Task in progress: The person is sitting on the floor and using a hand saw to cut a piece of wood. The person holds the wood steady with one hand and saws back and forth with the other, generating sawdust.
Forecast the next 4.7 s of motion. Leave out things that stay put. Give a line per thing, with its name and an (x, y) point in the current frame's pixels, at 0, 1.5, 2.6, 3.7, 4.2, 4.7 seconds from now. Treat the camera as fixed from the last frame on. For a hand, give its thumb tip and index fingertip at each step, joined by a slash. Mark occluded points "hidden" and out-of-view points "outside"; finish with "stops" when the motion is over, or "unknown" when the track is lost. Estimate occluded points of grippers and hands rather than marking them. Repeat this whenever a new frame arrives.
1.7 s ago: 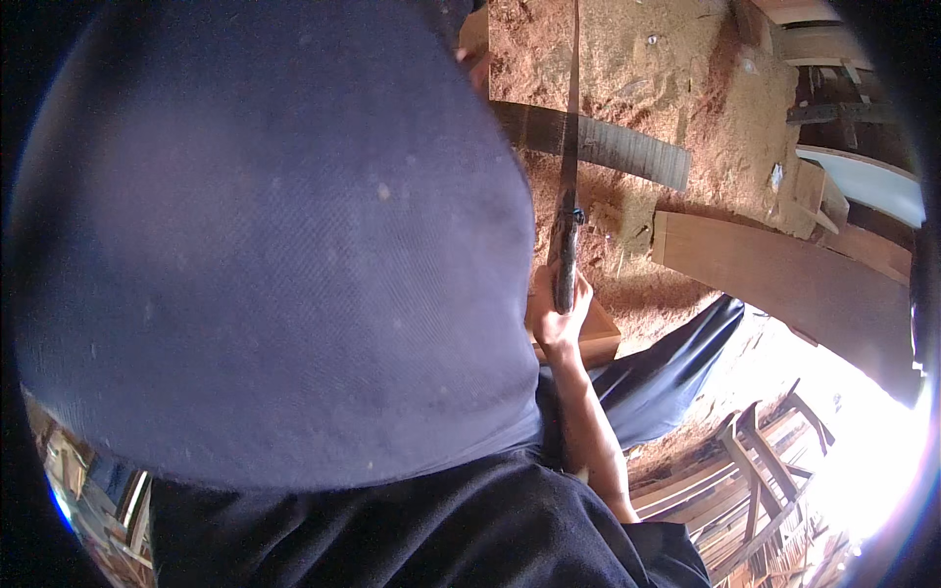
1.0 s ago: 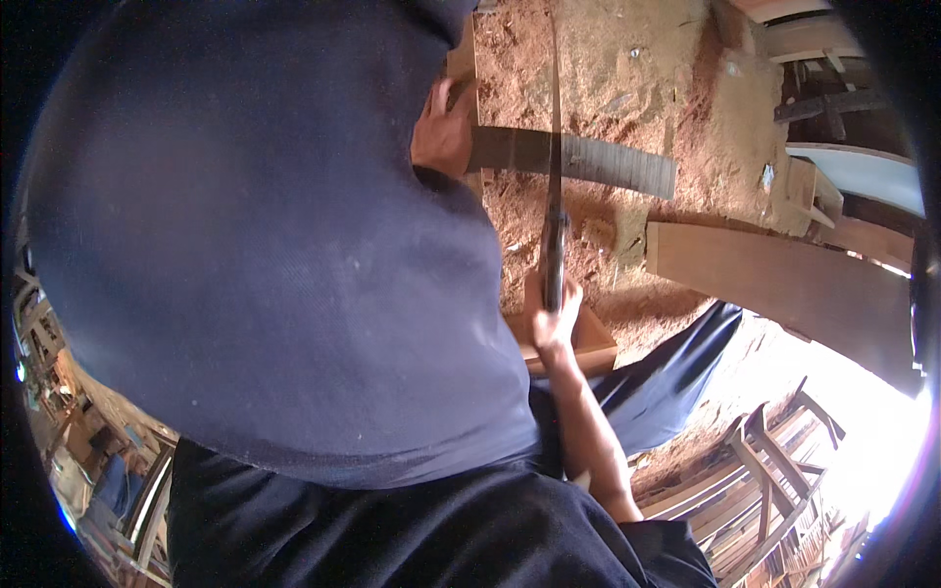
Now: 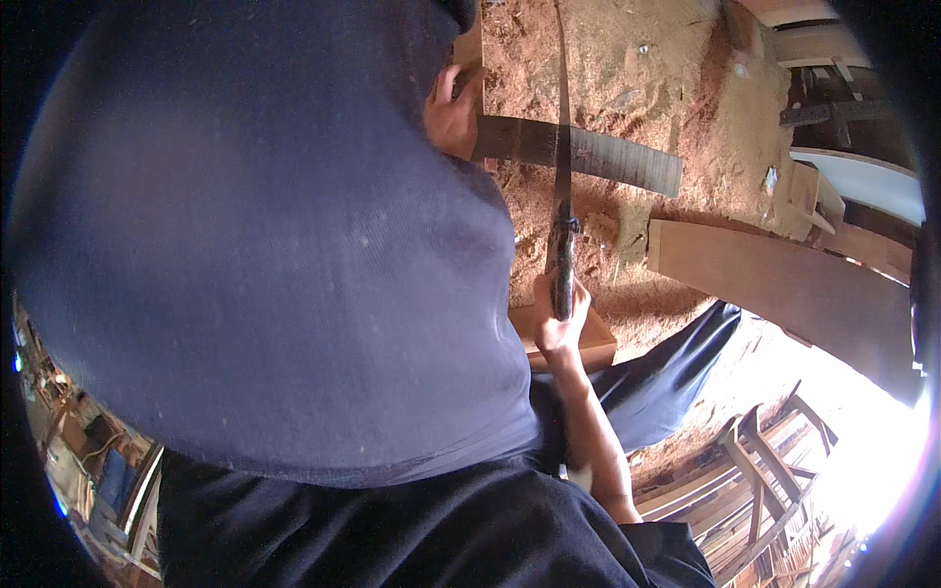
hand saw with black handle: (563, 191) (566, 151) (564, 133) (549, 135) (543, 175) (550, 132)
curved dark wood strip: (538, 141) (549, 138) (540, 138) (519, 133) stops
right hand: (543, 268)/(545, 275) (543, 249)/(543, 258) (545, 239)/(551, 255) (525, 248)/(532, 252) (526, 275)/(530, 277) (522, 244)/(528, 244)

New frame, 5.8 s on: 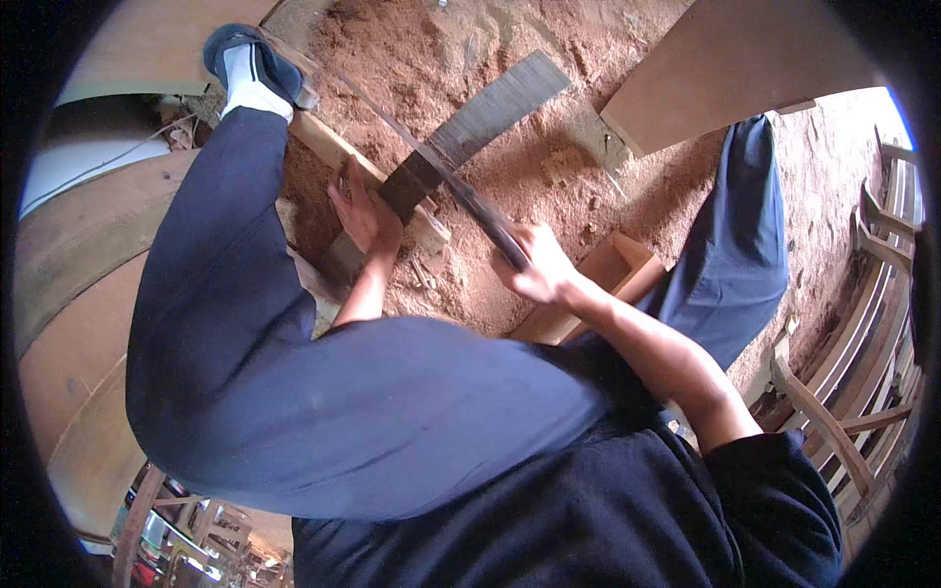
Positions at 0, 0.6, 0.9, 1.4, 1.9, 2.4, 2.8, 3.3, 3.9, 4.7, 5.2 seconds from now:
hand saw with black handle: (440, 169) (447, 178) (471, 178) (576, 98) (560, 112) (465, 176) (467, 178) (460, 174) (469, 185) (440, 168) (441, 159)
right hand: (504, 260)/(508, 252) (506, 273)/(515, 272) (516, 266)/(529, 269) (572, 210)/(578, 225) (554, 225)/(560, 229) (517, 266)/(534, 269) (521, 274)/(530, 272) (514, 268)/(514, 258) (515, 266)/(507, 247) (503, 266)/(506, 258) (498, 255)/(503, 249)

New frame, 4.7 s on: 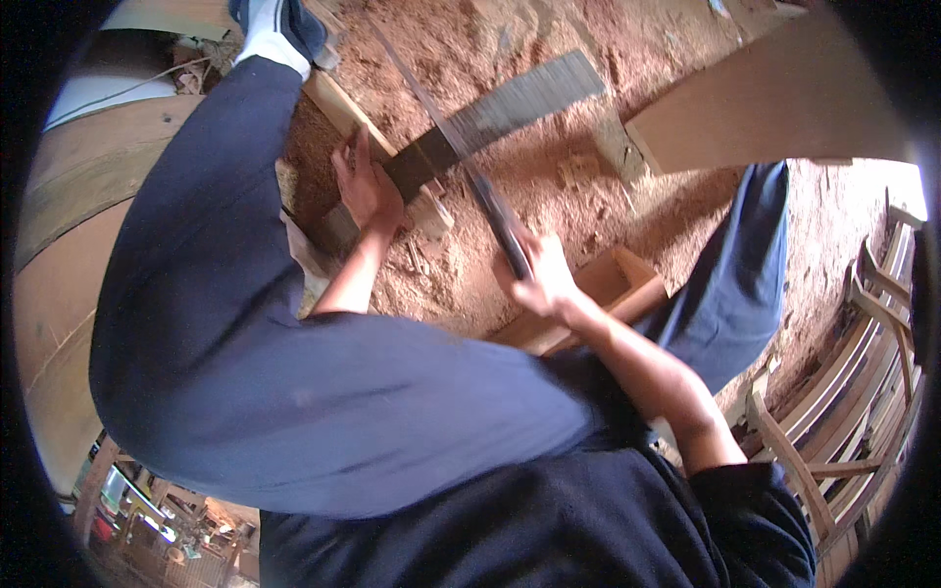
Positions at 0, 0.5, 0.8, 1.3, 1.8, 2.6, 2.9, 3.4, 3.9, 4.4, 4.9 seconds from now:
hand saw with black handle: (460, 151) (463, 142) (454, 128) (470, 159) (478, 185) (465, 140) (439, 125) (443, 125) (458, 136) (470, 158) (477, 167)
curved dark wood strip: (438, 148) (441, 153) (436, 151) (456, 175) (455, 169) (434, 139) (422, 139) (421, 140) (436, 137) stops
right hand: (507, 263)/(511, 255) (505, 251)/(510, 245) (493, 242)/(505, 232) (511, 267)/(521, 266) (504, 300)/(516, 297) (510, 247)/(516, 239) (492, 233)/(502, 226) (498, 231)/(510, 231) (510, 241)/(523, 244) (514, 253)/(523, 252) (528, 270)/(523, 254)

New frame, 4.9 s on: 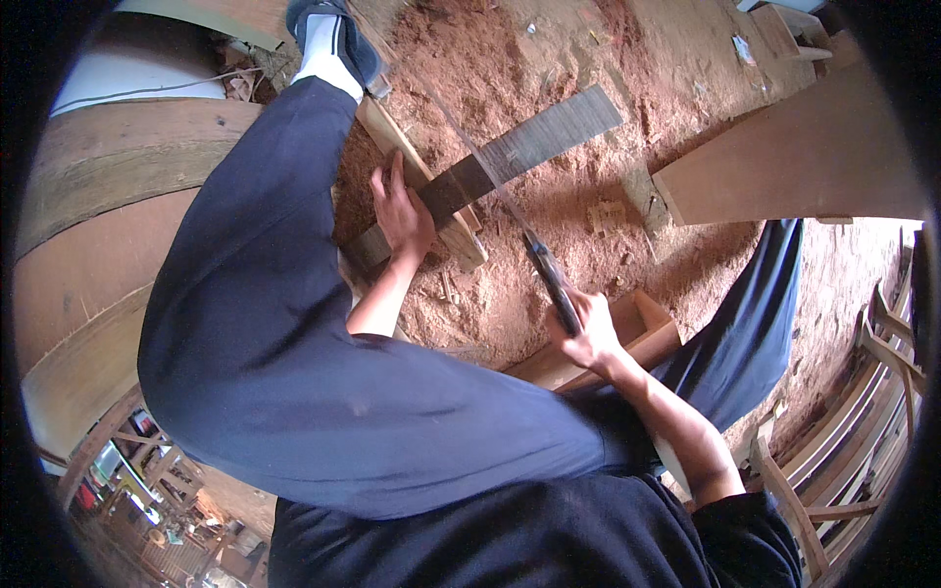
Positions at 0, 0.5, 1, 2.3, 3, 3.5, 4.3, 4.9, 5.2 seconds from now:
hand saw with black handle: (510, 206) (492, 166) (485, 159) (510, 185) (497, 178) (529, 209) (533, 221) (518, 176) (512, 173)
curved dark wood strip: (469, 178) (475, 176) (466, 174) (473, 177) (473, 175) (473, 175) (474, 165) (489, 168) (480, 166)
right hand: (552, 305)/(548, 290) (525, 280)/(536, 279) (521, 262)/(533, 263) (545, 275)/(556, 280) (538, 287)/(533, 280) (559, 291)/(559, 287) (556, 303)/(566, 307) (551, 280)/(559, 287) (552, 271)/(562, 279)

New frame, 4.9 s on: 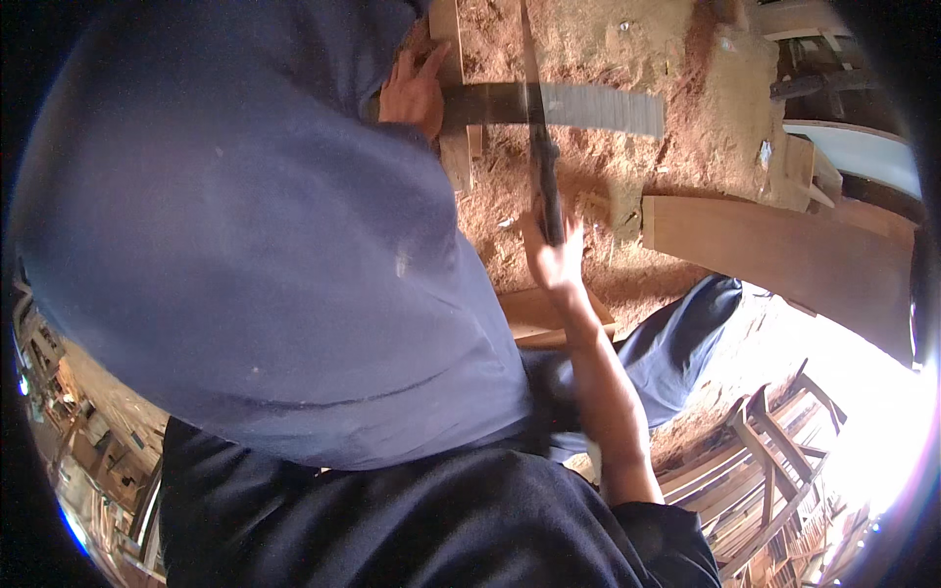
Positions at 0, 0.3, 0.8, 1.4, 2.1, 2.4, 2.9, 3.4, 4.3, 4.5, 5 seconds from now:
hand saw with black handle: (538, 123) (533, 118) (531, 166) (522, 113) (522, 145) (526, 162) (530, 156) (522, 118) (522, 130) (524, 144) (522, 107)
curved dark wood strip: (501, 103) (492, 97) (489, 98) (487, 97) (484, 97) (479, 96) (486, 99) stops
right hand: (522, 234)/(527, 244) (525, 226)/(531, 237) (517, 260)/(527, 269) (509, 219)/(521, 233) (517, 233)/(526, 245) (529, 252)/(530, 252) (528, 238)/(531, 249) (520, 222)/(526, 234) (525, 235)/(524, 242) (523, 237)/(529, 248) (518, 216)/(526, 227)

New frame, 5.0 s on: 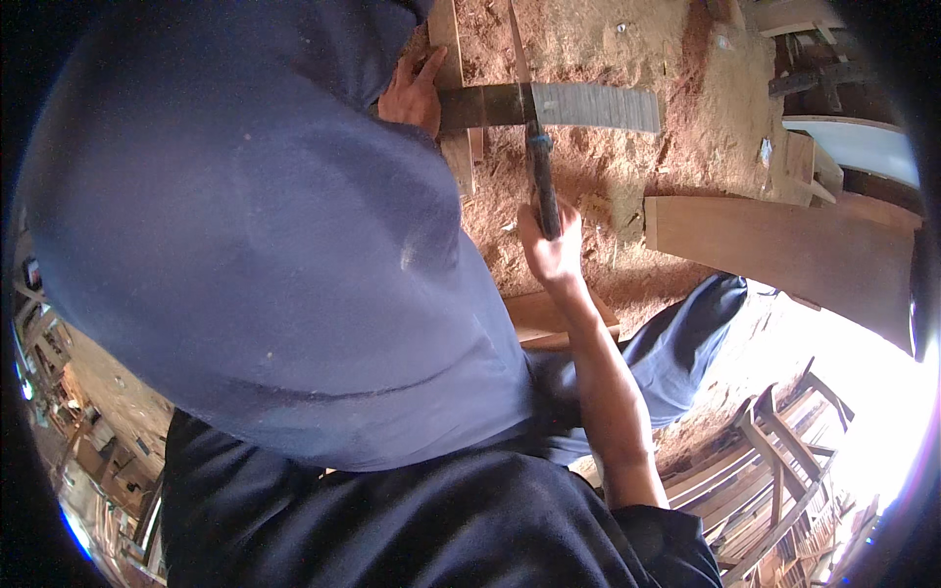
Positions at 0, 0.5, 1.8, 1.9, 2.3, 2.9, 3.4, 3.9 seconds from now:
hand saw with black handle: (531, 118) (529, 170) (513, 134) (513, 126) (508, 138) (516, 122) (521, 150) (628, 177)
curved dark wood strip: (498, 104) (491, 105) (480, 107) (477, 106) (471, 108) (476, 108) (485, 114) (491, 114)
right hand: (526, 224)/(534, 235) (526, 265)/(530, 272) (507, 243)/(513, 244) (508, 239)/(513, 241) (514, 250)/(516, 252) (510, 232)/(518, 242) (516, 253)/(525, 260) (590, 266)/(592, 276)

